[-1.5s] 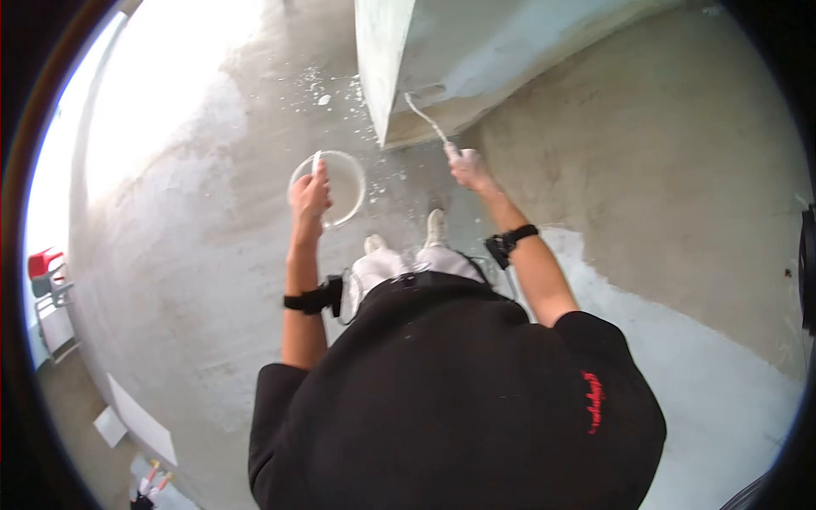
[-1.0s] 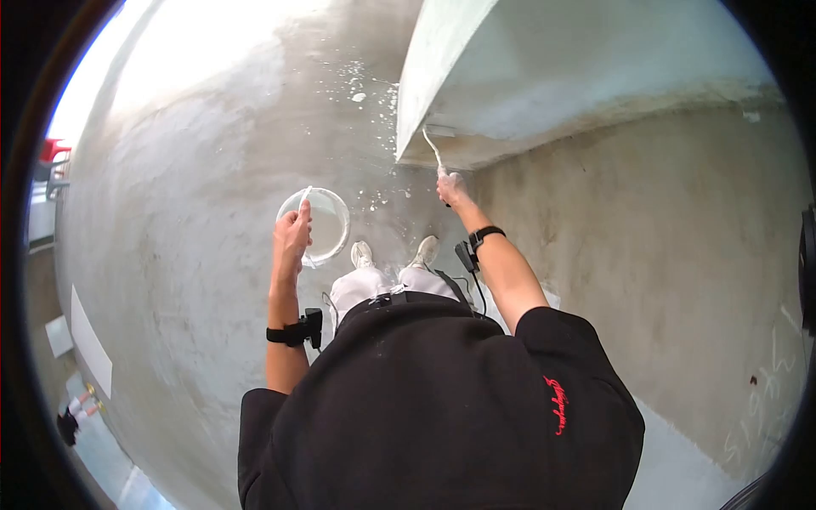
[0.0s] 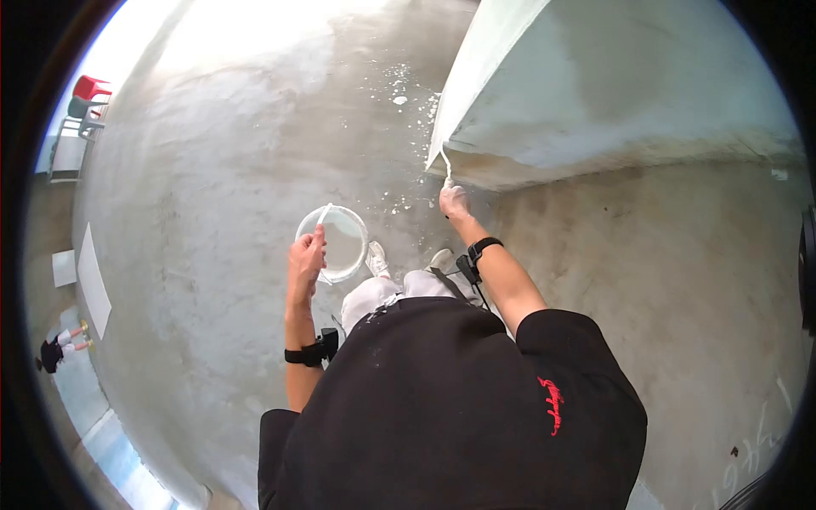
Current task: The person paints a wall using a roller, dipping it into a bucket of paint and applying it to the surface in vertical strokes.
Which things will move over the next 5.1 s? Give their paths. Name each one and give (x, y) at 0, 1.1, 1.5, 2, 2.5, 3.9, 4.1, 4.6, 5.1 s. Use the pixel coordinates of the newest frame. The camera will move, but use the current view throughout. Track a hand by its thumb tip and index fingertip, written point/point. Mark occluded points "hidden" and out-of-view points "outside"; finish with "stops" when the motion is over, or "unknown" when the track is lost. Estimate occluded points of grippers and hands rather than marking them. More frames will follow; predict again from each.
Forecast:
small white paint bucket: (333, 242) (333, 246) (329, 245) (330, 244) (334, 243) (343, 262) (342, 265) (338, 260) (335, 251)
paint roller: (449, 167) (456, 166) (459, 165) (476, 161) (575, 171) (569, 180) (621, 164) (729, 83) (516, 173)
right hand: (444, 178)/(448, 195) (452, 183)/(452, 202) (455, 184)/(455, 204) (474, 194)/(462, 209) (555, 235)/(533, 244) (553, 221)/(540, 229) (589, 212)/(571, 219) (671, 143)/(644, 158) (505, 210)/(492, 225)

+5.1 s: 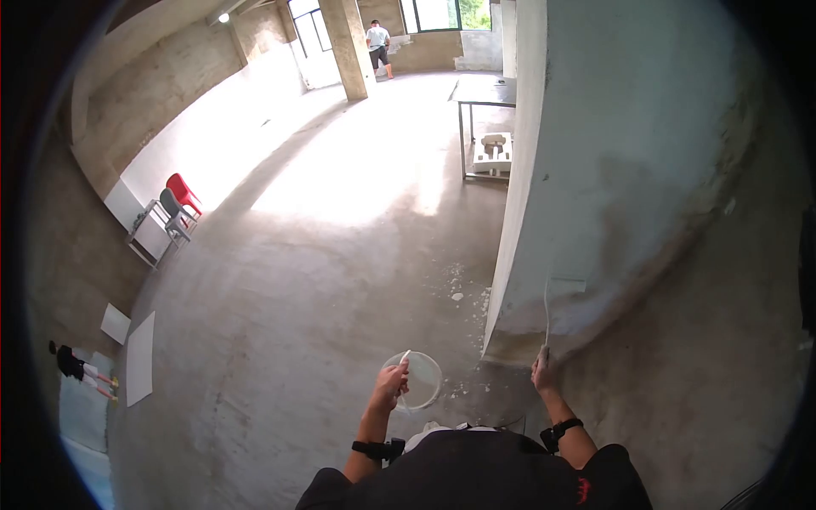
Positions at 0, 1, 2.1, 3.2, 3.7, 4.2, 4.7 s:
small white paint bucket: (412, 380) (412, 376) (402, 378) (409, 377) (429, 373) (430, 375) (439, 373)
paint roller: (547, 317) (560, 256) (524, 316) (528, 326) (509, 335) (559, 309) (592, 309)
left hand: (405, 358)/(408, 371) (411, 365)/(409, 379) (409, 367)/(405, 382) (403, 366)/(401, 380) (415, 363)/(414, 378) (416, 361)/(416, 377) (425, 359)/(423, 375)
right hand: (543, 348)/(536, 363) (554, 296)/(548, 316) (528, 337)/(522, 354) (535, 340)/(531, 356) (508, 341)/(506, 349) (573, 324)/(568, 338) (598, 334)/(593, 350)

